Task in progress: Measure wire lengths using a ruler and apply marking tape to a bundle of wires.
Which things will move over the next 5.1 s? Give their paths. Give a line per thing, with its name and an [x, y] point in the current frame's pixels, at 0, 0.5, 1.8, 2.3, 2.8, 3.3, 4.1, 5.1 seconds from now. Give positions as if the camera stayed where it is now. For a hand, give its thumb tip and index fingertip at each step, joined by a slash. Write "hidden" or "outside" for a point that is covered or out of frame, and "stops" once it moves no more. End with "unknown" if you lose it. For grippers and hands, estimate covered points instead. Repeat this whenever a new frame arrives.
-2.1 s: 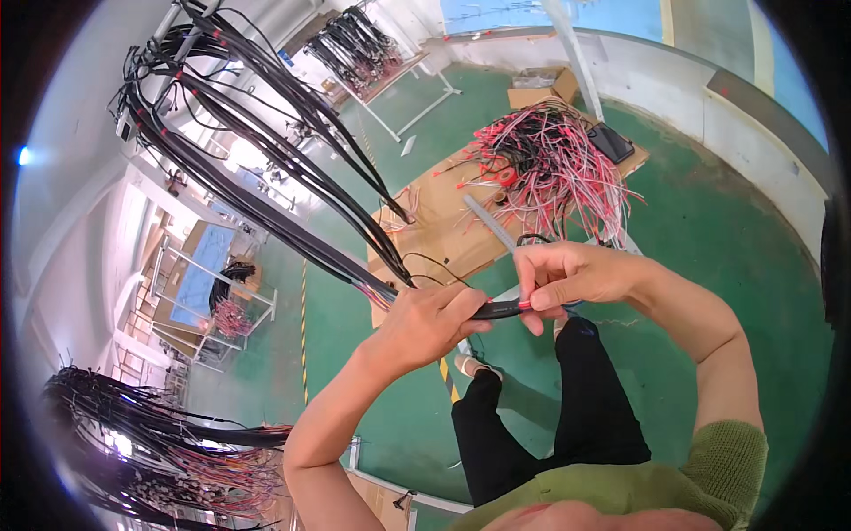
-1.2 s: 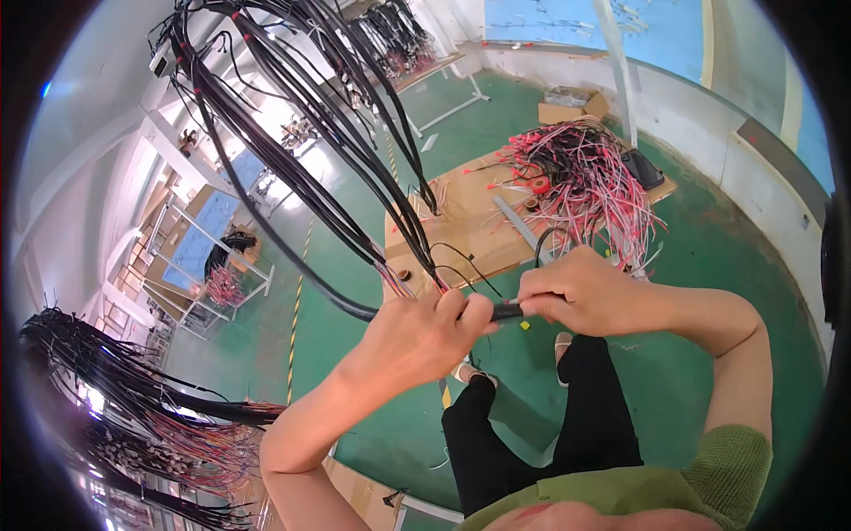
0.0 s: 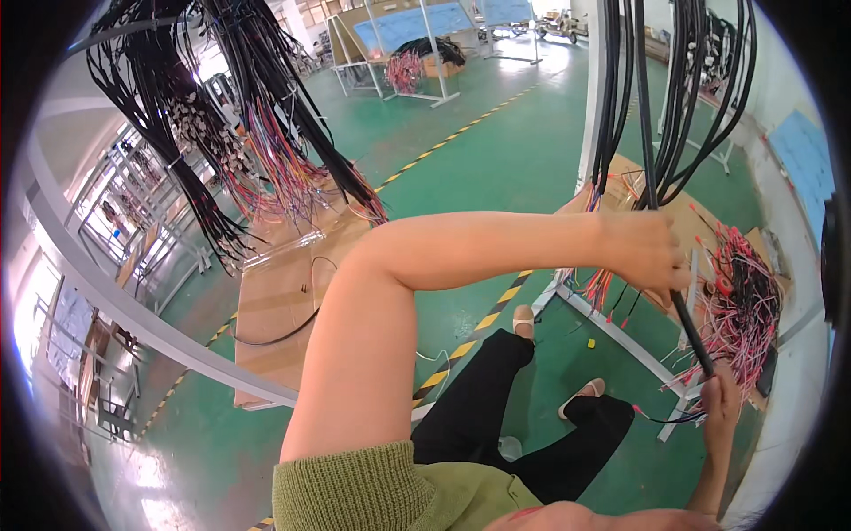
black-sleeved wire bundle: [653, 199] [715, 309] [742, 358] [732, 354] [715, 300] [718, 311] [719, 308] [695, 304]
left hand: [668, 307]/[669, 274] [689, 425]/[705, 405] [699, 436]/[709, 441] [693, 445]/[697, 431] [679, 402]/[689, 388] [694, 405]/[697, 391] [707, 387]/[721, 387] [698, 408]/[707, 390]
right hand: [710, 378]/[704, 383] [695, 449]/[694, 447] [701, 470]/[696, 466] [694, 459]/[700, 458] [693, 432]/[687, 423] [680, 447]/[673, 441] [716, 430]/[711, 422] [692, 427]/[696, 419]

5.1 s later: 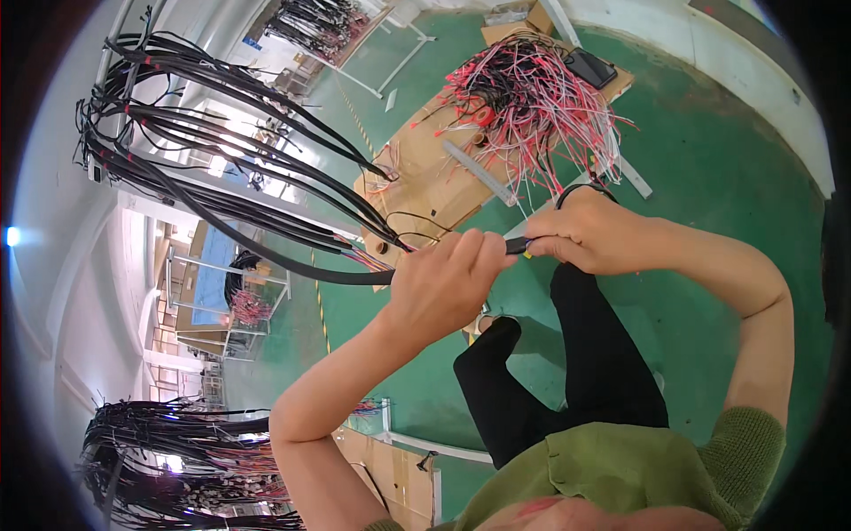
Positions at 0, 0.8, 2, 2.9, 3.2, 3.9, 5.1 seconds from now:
black-sleeved wire bundle: [359, 279] [373, 261] [374, 250] [372, 249] [359, 267] [368, 261] [373, 257]
steel ruler: [479, 173] [479, 173] [479, 173] [479, 173] [477, 167] [541, 259] [609, 275]
left hand: [511, 258]/[487, 247] [509, 254]/[492, 254] [481, 245]/[476, 234] [464, 249]/[452, 259] [453, 273]/[444, 277] [473, 292]/[468, 278] [472, 295]/[490, 268]
right hand: [540, 262]/[537, 252] [539, 246]/[539, 237] [531, 238]/[514, 224] [492, 159]/[490, 153] [486, 173]/[489, 163] [593, 275]/[569, 276] [667, 277]/[652, 287]

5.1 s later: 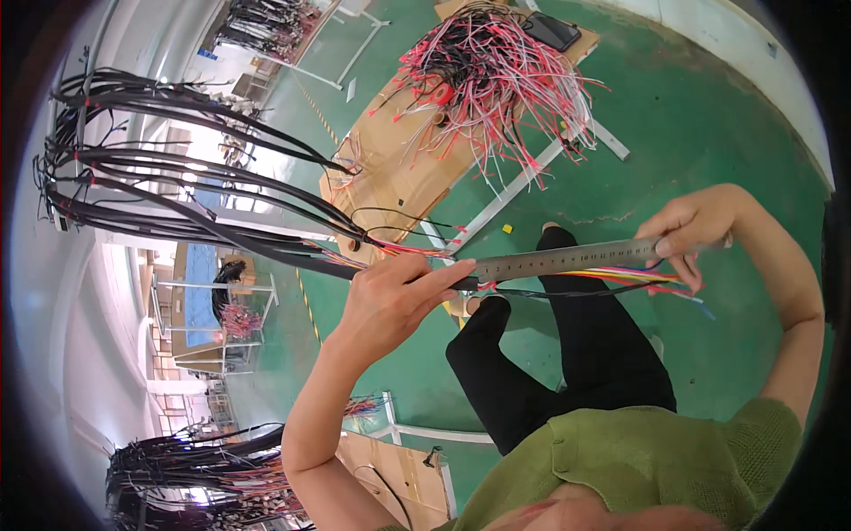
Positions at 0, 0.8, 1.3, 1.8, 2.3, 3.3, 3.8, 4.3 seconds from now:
steel ruler: [596, 255] [587, 255] [444, 227] [439, 236] [438, 219] [533, 173] [532, 272] [584, 281]
left hand: [446, 295]/[461, 264] [441, 306]/[451, 272] [461, 284]/[446, 269] [463, 279]/[436, 275] [446, 263]/[460, 248] [432, 293]/[438, 269] [436, 304]/[453, 284] [432, 300]/[453, 279]
right hand: [660, 252]/[643, 263] [660, 247]/[641, 256] [508, 260]/[497, 254] [507, 265]/[515, 255] [501, 258]/[517, 264] [576, 211]/[553, 200] [552, 278]/[519, 291] [606, 281]/[607, 311]

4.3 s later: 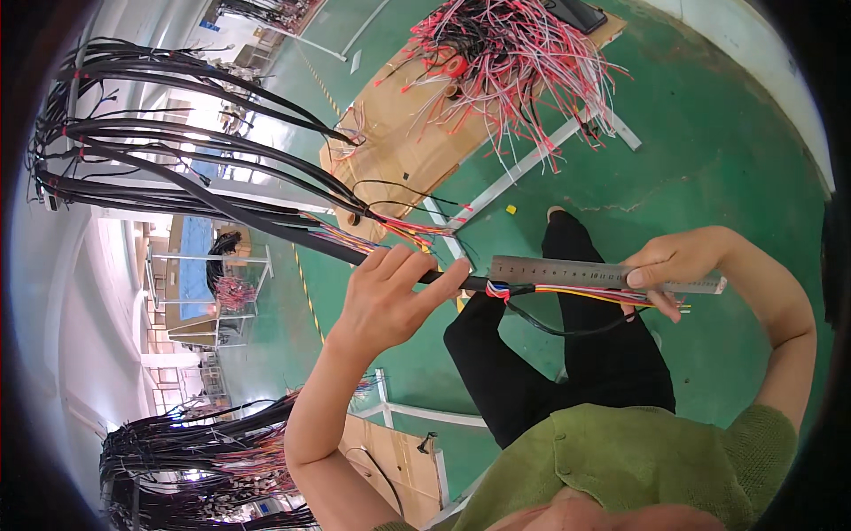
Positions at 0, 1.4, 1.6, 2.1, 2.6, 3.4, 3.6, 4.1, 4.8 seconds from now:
black-sleeved wire bundle: [340, 252] [364, 224] [383, 228] [400, 209] [393, 212] [400, 198] [398, 203] [375, 209] [467, 206]
steel ruler: [605, 276] [468, 138] [467, 233] [512, 251] [547, 280] [541, 264] [524, 274] [514, 276] [546, 277]
left hand: [440, 286]/[465, 265] [423, 266]/[418, 249] [425, 254]/[415, 249] [427, 227]/[441, 223] [415, 222]/[436, 218] [421, 227]/[432, 214] [417, 217]/[440, 210] [379, 217]/[405, 217] [522, 268]/[520, 254]
right hand: [628, 278]/[623, 308] [465, 150]/[463, 139] [473, 237]/[467, 234] [511, 260]/[508, 246] [558, 291]/[542, 268] [540, 270]/[534, 260] [518, 259]/[515, 261] [508, 267]/[509, 268] [539, 269]/[541, 271]

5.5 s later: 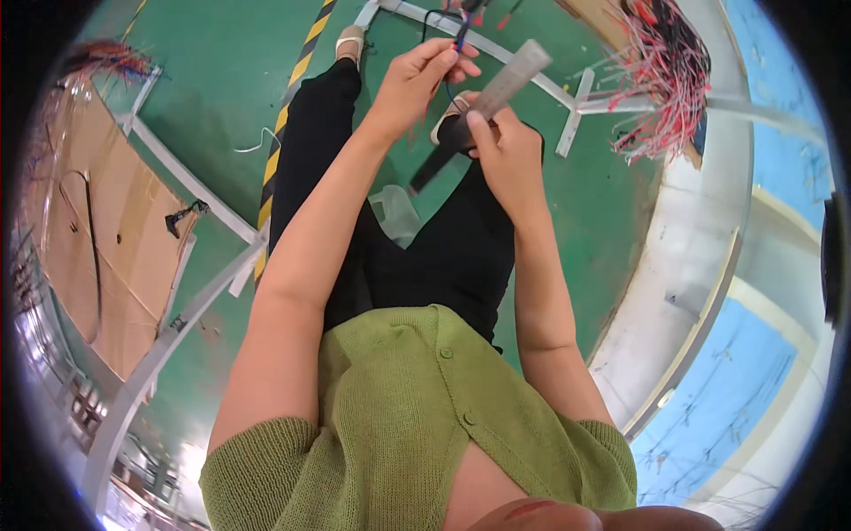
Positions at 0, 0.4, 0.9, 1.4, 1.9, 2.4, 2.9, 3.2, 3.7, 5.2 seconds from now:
black-sleeved wire bundle: [469, 8] outside outside outside outside outside outside outside outside outside
steel ruler: [481, 113] [450, 97] [442, 95] [434, 102] [447, 105] [668, 30] [618, 20] stops
left hand: [453, 54]/[471, 52] [433, 48]/[445, 39] [414, 51]/[429, 44] [408, 59]/[426, 55] [410, 58]/[427, 54] [391, 39]/[416, 45] [425, 47]/[448, 69] [445, 76]/[454, 77] [443, 101]/[454, 105] [486, 94]/[509, 106]
right hand: [476, 116]/[474, 97] [432, 95]/[436, 77] [414, 93]/[420, 84] [406, 95]/[411, 90] [425, 99]/[430, 93] outside outside outside outside/[491, 9] [648, 25]/[633, 26]

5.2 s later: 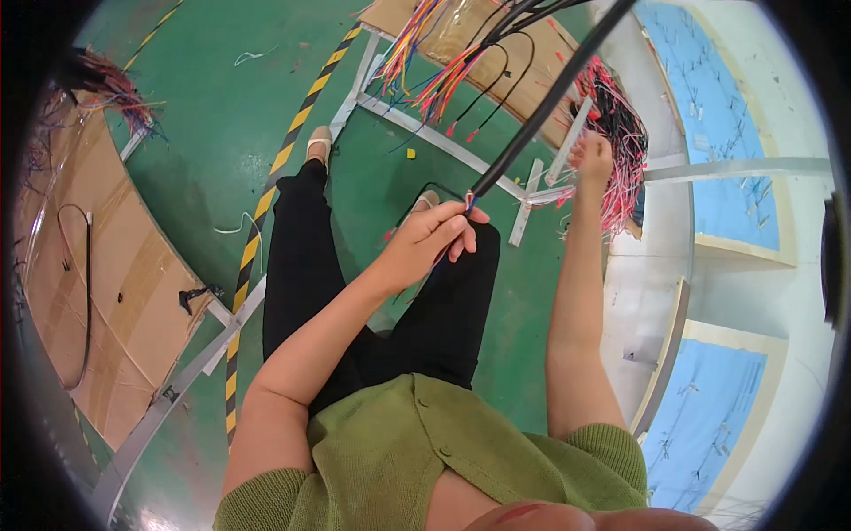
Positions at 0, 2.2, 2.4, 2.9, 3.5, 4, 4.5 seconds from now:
black-sleeved wire bundle: [543, 114] [496, 103] [500, 107] [504, 110] [464, 89] [508, 80] [612, 135]
steel ruler: [569, 141] [434, 225] [435, 226] [437, 226] [554, 160] [585, 120] [585, 120]
left hand: [464, 219]/[480, 226] [430, 197]/[446, 183] [432, 197]/[448, 186] [436, 199]/[451, 185] [418, 177]/[434, 163] [476, 186]/[466, 179] [613, 216]/[646, 223]
right hand: [587, 133]/[574, 134] [411, 255]/[412, 236] [411, 254]/[412, 237] [411, 254]/[413, 239] [551, 157]/[561, 141] [478, 168]/[486, 160] [583, 255]/[586, 245]

